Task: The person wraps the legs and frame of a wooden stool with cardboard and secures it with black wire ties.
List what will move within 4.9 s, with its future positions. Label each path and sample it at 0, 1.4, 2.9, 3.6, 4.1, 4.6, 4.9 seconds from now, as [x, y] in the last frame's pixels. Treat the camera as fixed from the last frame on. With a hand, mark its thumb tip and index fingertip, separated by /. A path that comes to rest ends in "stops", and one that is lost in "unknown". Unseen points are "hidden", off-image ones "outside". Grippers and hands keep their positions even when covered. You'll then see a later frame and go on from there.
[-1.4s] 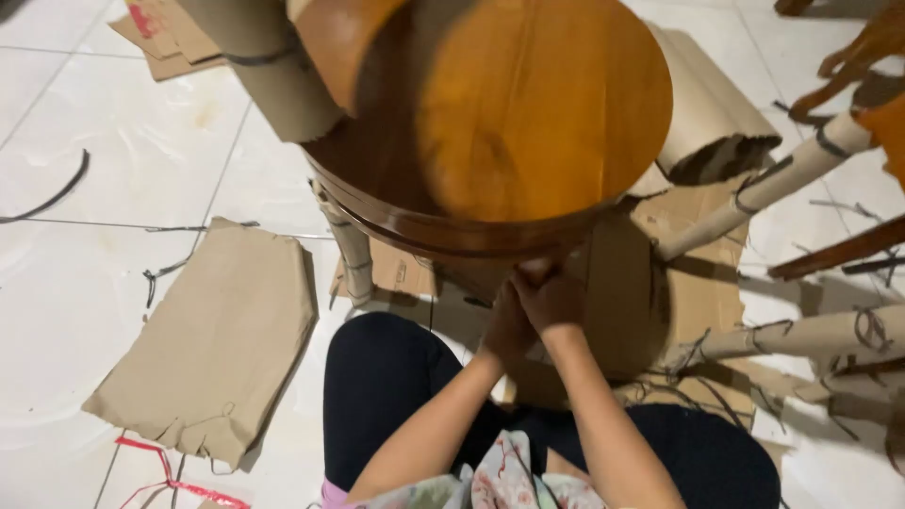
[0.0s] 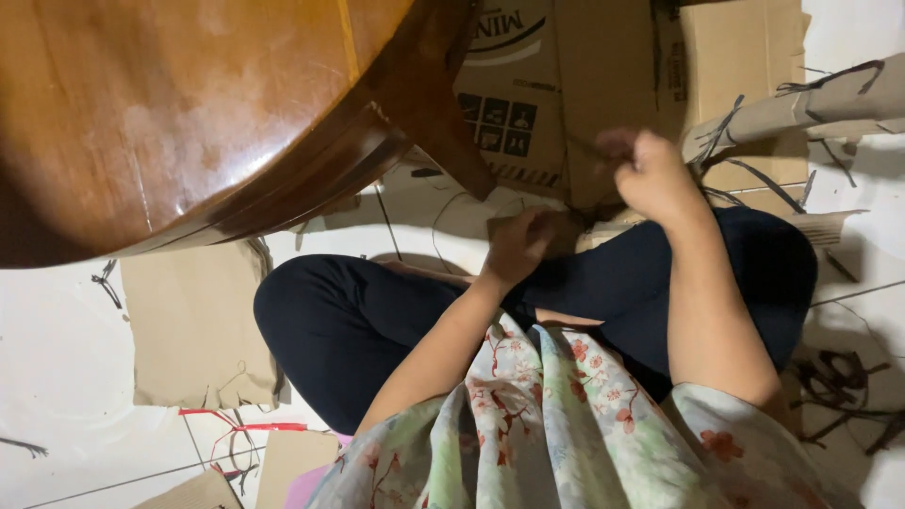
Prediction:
long folded cardboard piece: [785, 226] [785, 226] outside [675, 85] [408, 222] [462, 198] [463, 165]
black wire tie: [594, 150] [655, 276] [900, 173] [711, 71] [540, 229] [525, 170] [529, 166]
left hand: [550, 230]/[544, 205] [674, 284]/[686, 304] [833, 310]/[850, 333] [495, 232]/[474, 212] [512, 263]/[502, 250] [464, 196]/[428, 166] [457, 175]/[430, 150]
right hand: [612, 167]/[604, 152] [657, 288]/[637, 295] [882, 205]/[896, 225] [710, 96]/[739, 114] [531, 262]/[514, 200] [485, 172]/[487, 166] [583, 132]/[588, 111]

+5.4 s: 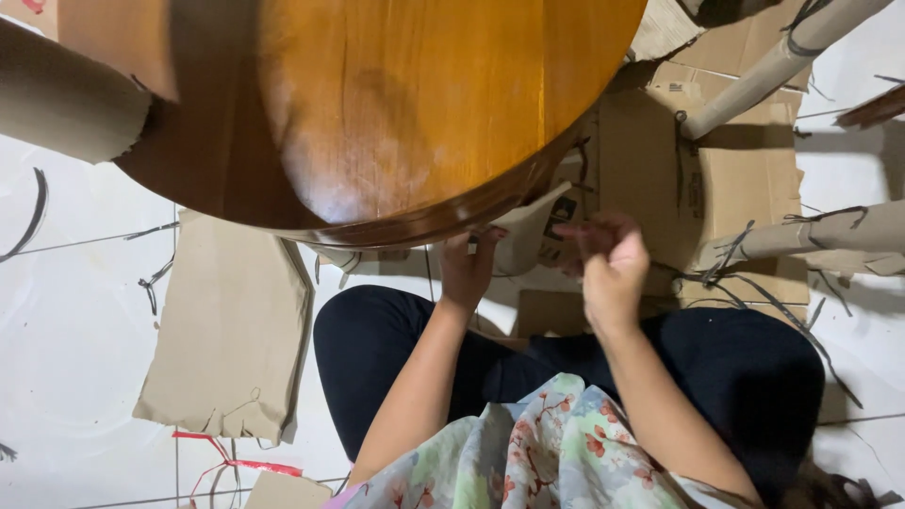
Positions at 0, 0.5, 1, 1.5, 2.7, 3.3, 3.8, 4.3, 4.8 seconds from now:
long folded cardboard piece: [523, 233] [524, 230] [527, 233] [527, 214] [525, 230] [526, 229] [508, 231] [522, 220] [527, 212]
black wire tie: [583, 238] [588, 186] [568, 212] [558, 201] hidden [519, 241] [491, 233] [506, 235] [543, 231]
left hand: [504, 228]/[502, 232] [503, 222]/[502, 226] [505, 224]/[503, 231] [510, 221]/[502, 218] [518, 209]/[513, 191] [522, 215]/[502, 197] [479, 210]/[471, 218] [501, 247]/[508, 250] [529, 252]/[533, 243]
right hand: [583, 228]/[593, 219] [578, 217]/[581, 214] [567, 229]/[577, 228] [545, 201]/[559, 191] [550, 151]/[536, 150] [554, 159]/[536, 157] [478, 204]/[506, 171] [501, 220]/[521, 215] [570, 257]/[568, 247]

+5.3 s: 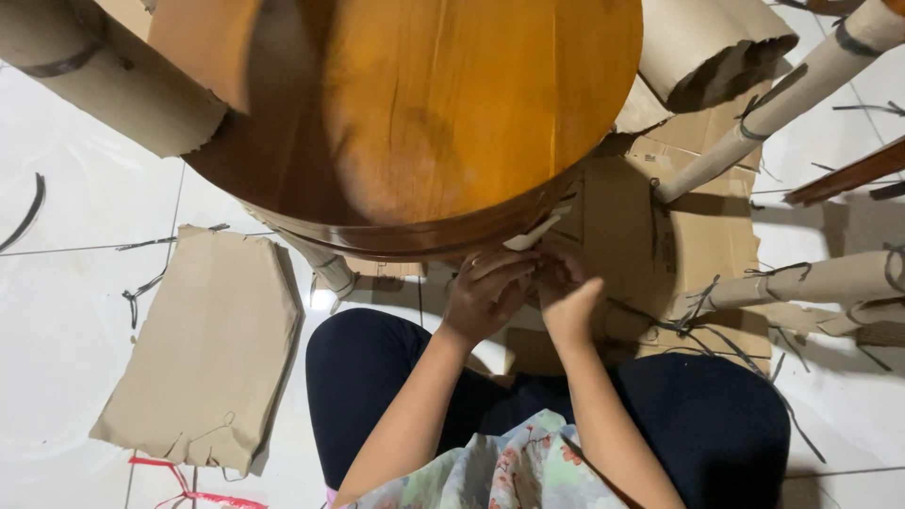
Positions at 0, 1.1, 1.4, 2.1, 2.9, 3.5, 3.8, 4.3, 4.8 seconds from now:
black wire tie: [537, 260] [550, 256] [542, 261] [501, 260] [516, 258] [513, 262] [515, 255] [513, 256] [528, 254]
left hand: [512, 268]/[541, 263] [538, 261]/[545, 257] [527, 260]/[541, 259] [505, 250]/[499, 267] [515, 268]/[516, 259] [502, 244]/[511, 270] [489, 246]/[504, 276] [494, 244]/[508, 273] [513, 252]/[516, 253]
right hand: [568, 261]/[538, 247] [578, 280]/[579, 269] [568, 264]/[556, 277] [530, 262]/[509, 251] [543, 267]/[531, 265] [523, 272]/[524, 286] [550, 287]/[549, 291] [541, 250]/[535, 264] [537, 264]/[544, 270]

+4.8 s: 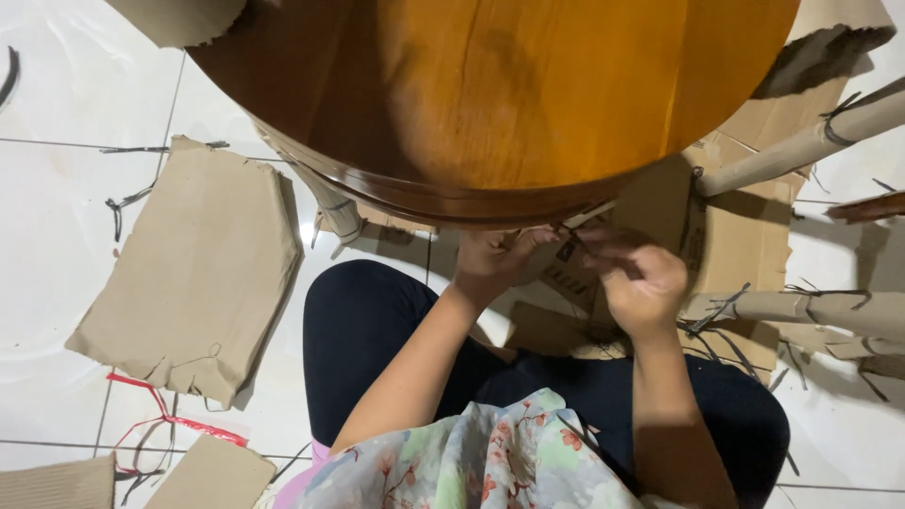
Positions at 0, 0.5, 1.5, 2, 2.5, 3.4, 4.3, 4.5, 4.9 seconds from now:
black wire tie: [568, 233] [561, 229] [557, 230] [561, 230] [556, 228] stops
left hand: [553, 229]/[554, 231] [554, 238]/[575, 243] [562, 226]/[566, 217] [559, 241]/[560, 228] [555, 238]/[557, 224] [548, 238]/[543, 223] [520, 255]/[517, 247] [524, 311]/[523, 301] [549, 312]/[547, 311]
right hand: [576, 247]/[583, 254] [551, 239]/[555, 243] [564, 236]/[569, 231] [574, 222]/[567, 232] [575, 231]/[560, 234] [560, 238]/[555, 232] [617, 279]/[611, 263] [638, 328]/[643, 329] [660, 320]/[664, 316]

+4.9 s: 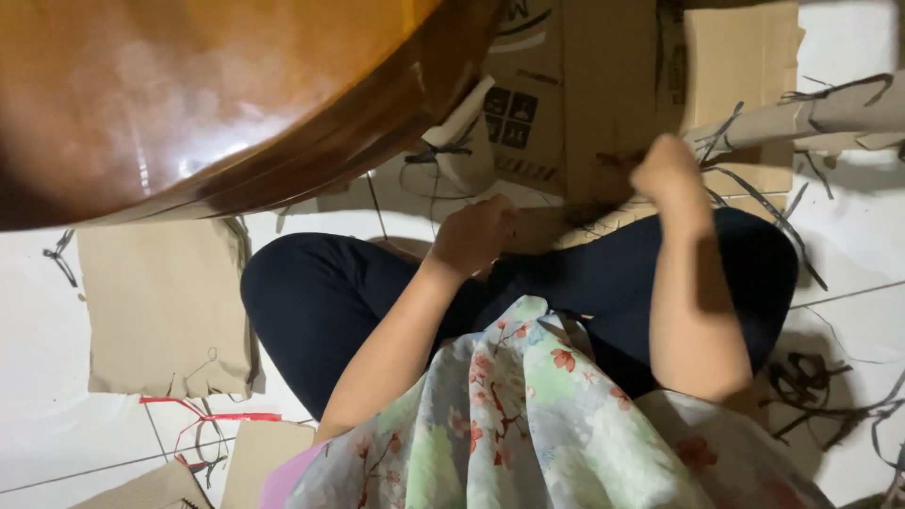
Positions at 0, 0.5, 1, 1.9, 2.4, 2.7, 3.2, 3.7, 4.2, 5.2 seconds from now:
black wire tie: hidden [643, 166] [651, 175] [600, 138] [578, 141] [598, 142] [516, 197] [559, 154] [545, 78] [484, 195]
left hand: [508, 220]/[509, 217] [543, 217]/[552, 214] [535, 232]/[546, 221] [531, 186]/[546, 198] [545, 192]/[556, 191] [526, 197]/[538, 181] [495, 197]/[507, 184] [423, 183]/[429, 181] [424, 155]/[421, 148] [469, 194]/[485, 191]
right hand: [645, 180]/[651, 173] [699, 189]/[689, 179] [625, 165]/[617, 169] [637, 111]/[634, 95] [557, 145]/[562, 152] [621, 112]/[619, 123] [506, 206]/[514, 176] [645, 141]/[632, 149] [586, 81]/[584, 73] [523, 215]/[531, 232]

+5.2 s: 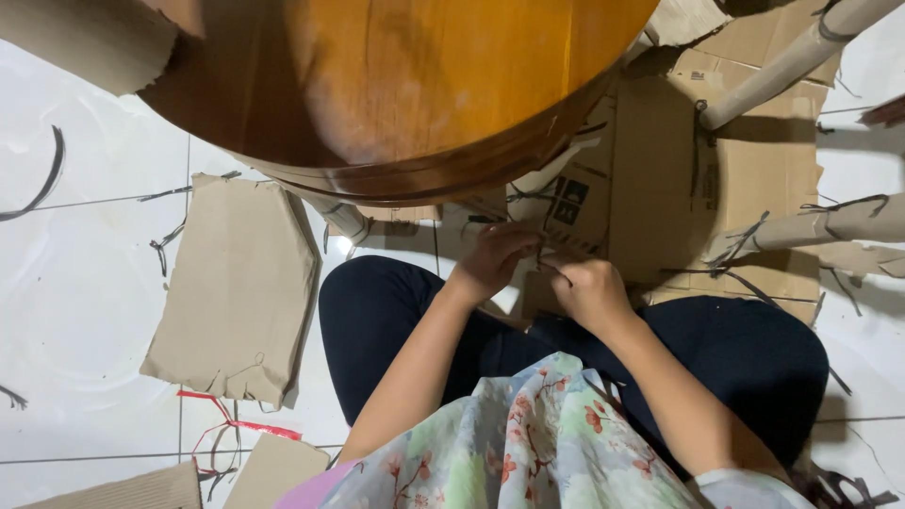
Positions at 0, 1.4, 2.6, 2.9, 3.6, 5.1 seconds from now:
black wire tie: [540, 249] [517, 234] [539, 246] [521, 230] [517, 228] [529, 233]
left hand: [531, 242]/[545, 241] [530, 249]/[536, 251] [536, 237]/[546, 224] [523, 234]/[529, 226] [506, 213]/[511, 215] [524, 232]/[527, 229]
right hand: [568, 277]/[573, 293] [535, 248]/[521, 240] [543, 255]/[542, 247] [533, 239]/[522, 230] [540, 236]/[524, 227] [538, 236]/[538, 226]

